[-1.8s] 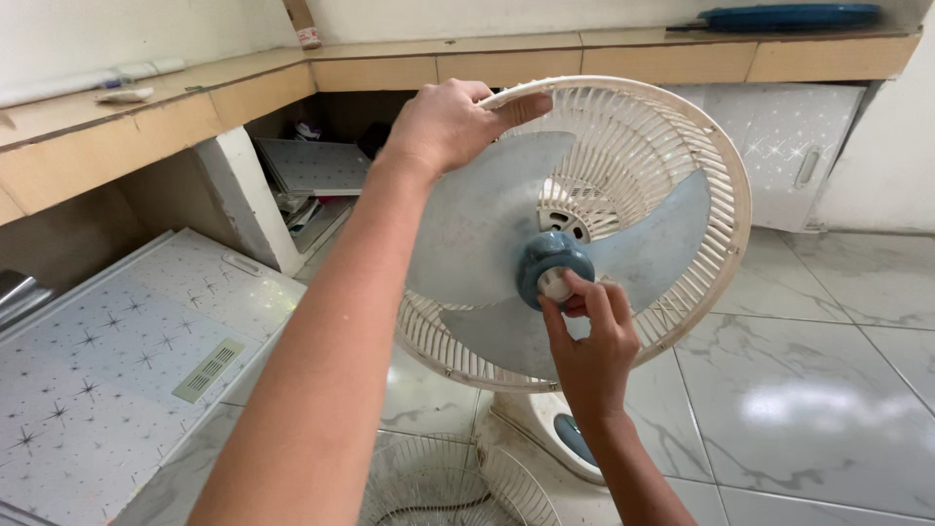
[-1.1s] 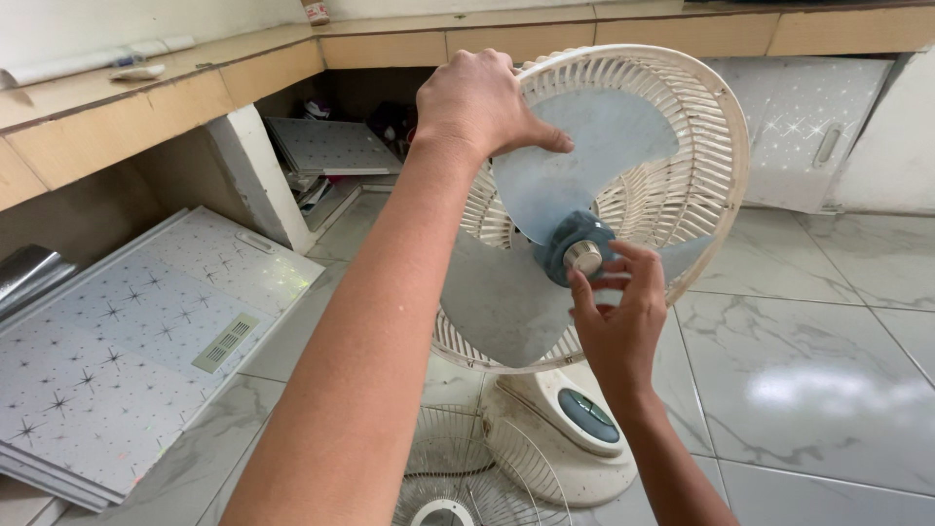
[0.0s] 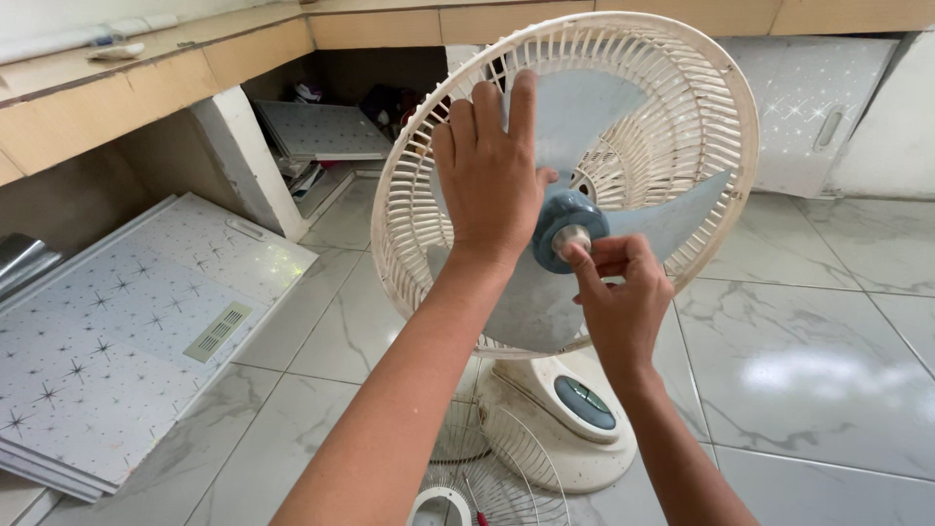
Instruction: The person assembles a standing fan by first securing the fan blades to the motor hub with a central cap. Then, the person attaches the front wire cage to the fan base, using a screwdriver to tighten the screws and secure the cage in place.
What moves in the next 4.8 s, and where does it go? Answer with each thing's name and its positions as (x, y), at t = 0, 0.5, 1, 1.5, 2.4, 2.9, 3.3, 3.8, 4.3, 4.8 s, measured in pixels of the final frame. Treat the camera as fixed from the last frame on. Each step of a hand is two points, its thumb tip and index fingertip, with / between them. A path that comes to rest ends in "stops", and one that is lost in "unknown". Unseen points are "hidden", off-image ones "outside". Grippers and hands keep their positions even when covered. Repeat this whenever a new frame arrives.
white blade cap: (571, 241) (576, 264) (601, 266) (623, 269) (596, 242) (606, 239) (600, 236) (598, 232) (596, 231) (591, 234)
blue fan blades: (567, 229) (570, 232) (583, 238) (593, 246) (592, 222) (607, 221) (608, 219) (605, 217) stops
left hand: (553, 174)/(528, 80) (555, 181)/(536, 55) (542, 215)/(555, 168) (581, 245)/(535, 201) (573, 249)/(555, 206) (597, 230)/(558, 215) (593, 243)/(553, 206) (586, 245)/(551, 204) (577, 256)/(548, 221) (568, 250)/(544, 207)
right hand: (569, 250)/(591, 257) (568, 275)/(592, 256) (561, 275)/(622, 219) (621, 272)/(642, 230) (584, 256)/(605, 231) (586, 247)/(611, 228) (593, 259)/(644, 226) (616, 287)/(639, 225) (635, 283)/(651, 218) (637, 284)/(674, 212)

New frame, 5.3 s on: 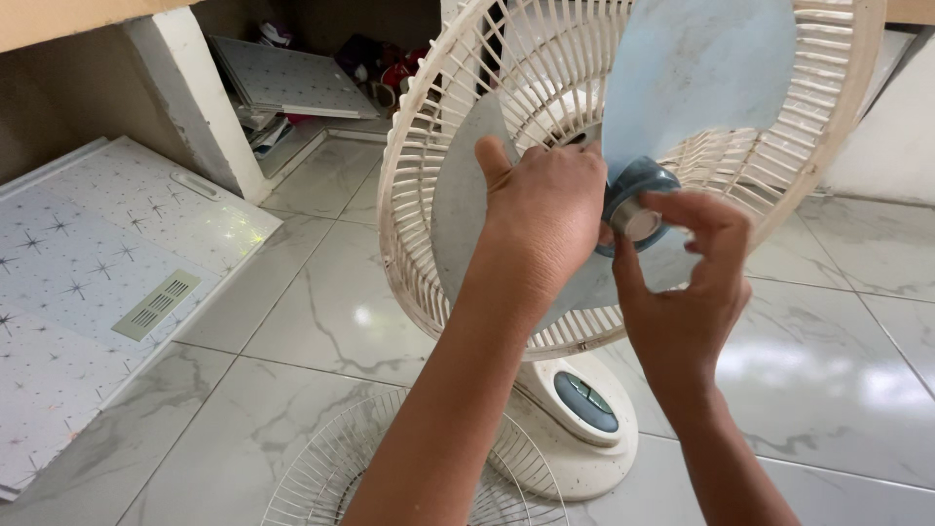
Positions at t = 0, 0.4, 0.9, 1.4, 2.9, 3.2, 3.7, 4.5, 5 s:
white blade cap: (637, 219) (638, 221) (632, 219) (601, 220) (609, 220) (611, 221) (605, 215) (613, 208) (633, 212)
blue fan blades: (634, 205) (636, 205) (630, 205) (594, 200) (604, 204) (600, 203) (596, 196) (598, 191) (606, 191)
white fan body with rear guard: (599, 172) (599, 172) (599, 172) (615, 170) (634, 176) stops
left hand: (603, 236)/(579, 183) (600, 239)/(579, 186) (596, 239)/(575, 187) (555, 228)/(550, 179) (568, 245)/(557, 199) (568, 242)/(549, 197) (565, 236)/(548, 193) (568, 225)/(550, 182) (581, 197)/(537, 127)
right hand: (618, 239)/(683, 213) (625, 248)/(678, 220) (615, 238)/(651, 212) (579, 246)/(629, 216) (587, 236)/(619, 208) (583, 257)/(626, 212) (575, 251)/(616, 197) (603, 231)/(602, 210) (643, 206)/(719, 134)

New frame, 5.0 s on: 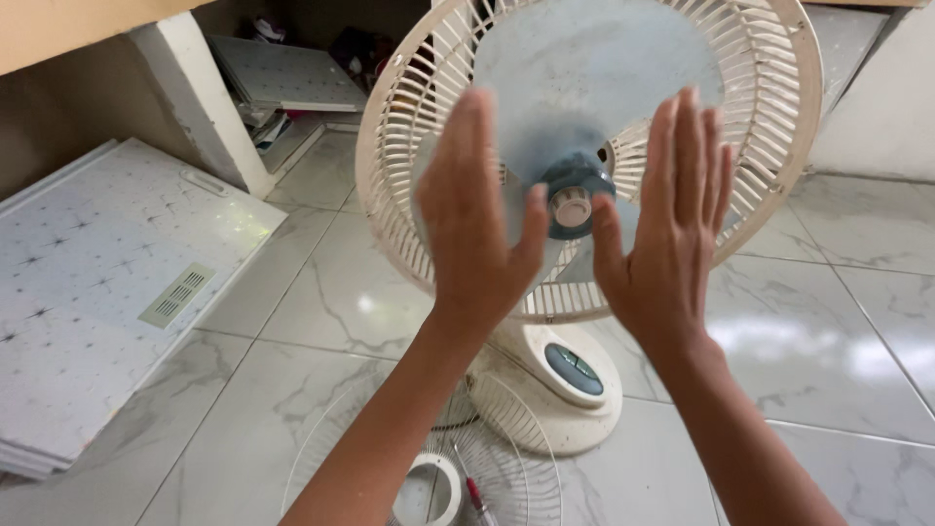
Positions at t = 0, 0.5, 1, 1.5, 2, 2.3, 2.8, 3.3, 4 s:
front wire cage: (430, 475) (430, 475) (430, 475) (430, 475) (430, 392) (435, 408) (473, 378) (565, 337) (632, 284)
red-handled screwdriver: (475, 494) (475, 494) (475, 494) (475, 494) (475, 494) (447, 408) (567, 315) (826, 310) (882, 390)
left hand: (534, 186)/(474, 118) (529, 148)/(544, 63) (522, 179)/(519, 111) (477, 332)/(480, 279) (518, 497)/(484, 398) (509, 511)/(505, 488) (503, 305)/(505, 320) (468, 146)/(476, 198) (403, 158)/(396, 148)
right hand: (600, 189)/(669, 108) (569, 114)/(624, 31) (524, 165)/(538, 93) (481, 336)/(490, 268) (502, 422)/(487, 371) (517, 378)/(519, 361) (581, 265)/(591, 275) (712, 254)/(694, 252) (705, 295)/(681, 293)

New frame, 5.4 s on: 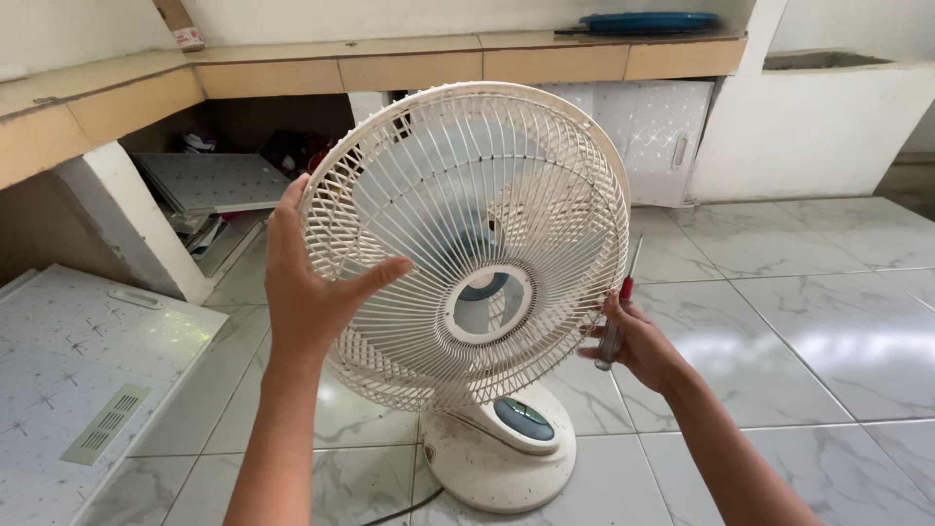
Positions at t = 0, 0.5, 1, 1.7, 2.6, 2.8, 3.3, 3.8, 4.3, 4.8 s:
front wire cage: (470, 263) (477, 254) (480, 244) (481, 242) (500, 241) (501, 247) (494, 247) (474, 263) (468, 275) (471, 284)
red-handled screwdriver: (624, 297) (617, 317) (603, 325) (609, 319) (612, 324) (609, 331) (607, 333) (616, 342) (716, 234) (610, 202)
white fan body with rear guard: (482, 263) (482, 263) (482, 263) (482, 263) (483, 233) (485, 239) (485, 244) (468, 252) stops
left hand: (411, 264)/(314, 176) (420, 238)/(313, 165) (423, 224)/(307, 148) (421, 234)/(308, 153) (446, 231)/(349, 143) (453, 235)/(358, 149) (435, 248)/(328, 149) (410, 243)/(304, 180) (406, 257)/(294, 197) (416, 252)/(313, 211)
right hand: (614, 291)/(595, 295) (580, 342)/(594, 340) (585, 326)/(579, 344) (583, 325)/(582, 340) (588, 323)/(588, 337) (590, 329)/(581, 338) (593, 331)/(583, 341) (598, 351)/(594, 354) (659, 258)/(679, 216) (563, 258)/(610, 153)

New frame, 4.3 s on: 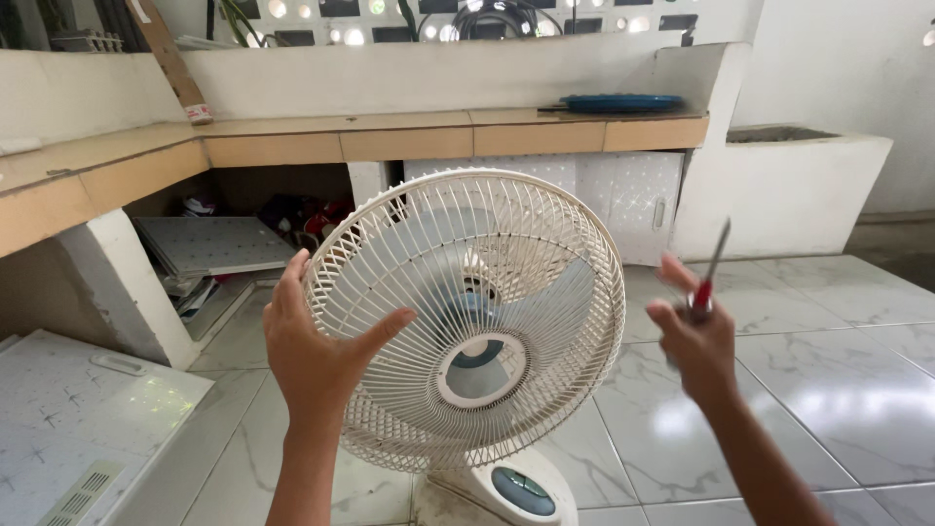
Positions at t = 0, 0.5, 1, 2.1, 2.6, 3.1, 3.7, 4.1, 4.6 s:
front wire cage: (470, 329) (473, 337) (483, 342) (484, 319) (489, 316) (489, 312) (488, 294) (486, 270) (497, 286)
red-handled screwdriver: (704, 289) (602, 259) (576, 258) (484, 232) (456, 237) (458, 233) (450, 226) (466, 406) (412, 484)
left hand: (412, 311)/(307, 255) (421, 307)/(324, 268) (429, 312)/(329, 274) (380, 323)/(346, 297) (371, 313)/(322, 266) (374, 310)/(346, 272) (379, 335)/(351, 302) (338, 370)/(345, 335) (296, 374)/(346, 333)
right hand: (652, 311)/(668, 272) (560, 312)/(600, 214) (534, 320)/(581, 183) (500, 302)/(473, 148) (483, 308)/(450, 162) (477, 299)/(447, 156) (472, 290)/(442, 144) (457, 398)/(457, 381) (413, 519)/(415, 491)

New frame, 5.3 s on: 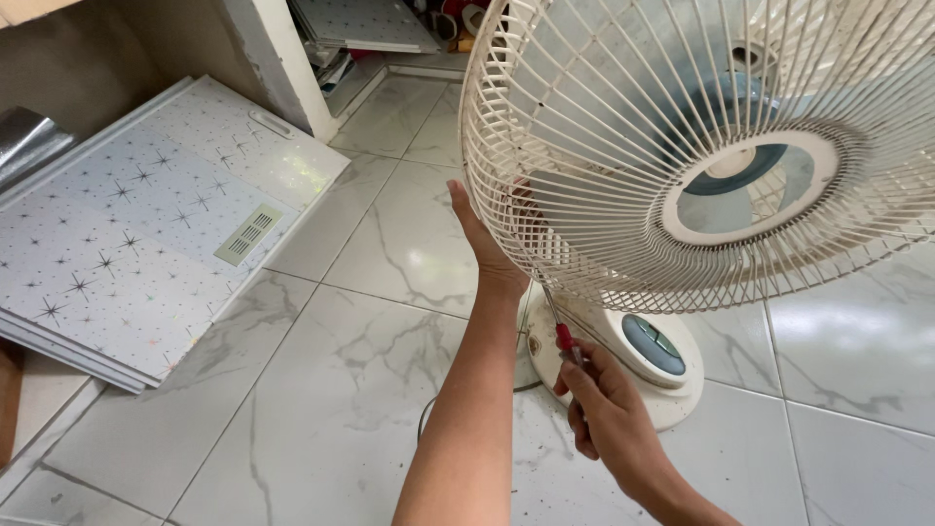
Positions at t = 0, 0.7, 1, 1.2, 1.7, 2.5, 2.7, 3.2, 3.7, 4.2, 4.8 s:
red-handled screwdriver: (564, 338) (557, 333) (549, 332) (542, 332) (537, 326) (559, 328) (564, 327) stops
right hand: (566, 363)/(558, 355) (559, 360)/(551, 354) (549, 360)/(543, 342) (535, 357)/(530, 345) (532, 344)/(523, 345) (558, 352)/(558, 332) (568, 351)/(561, 345) (564, 353)/(568, 330) (561, 345)/(554, 356) (570, 351)/(561, 365) (573, 352)/(568, 366)

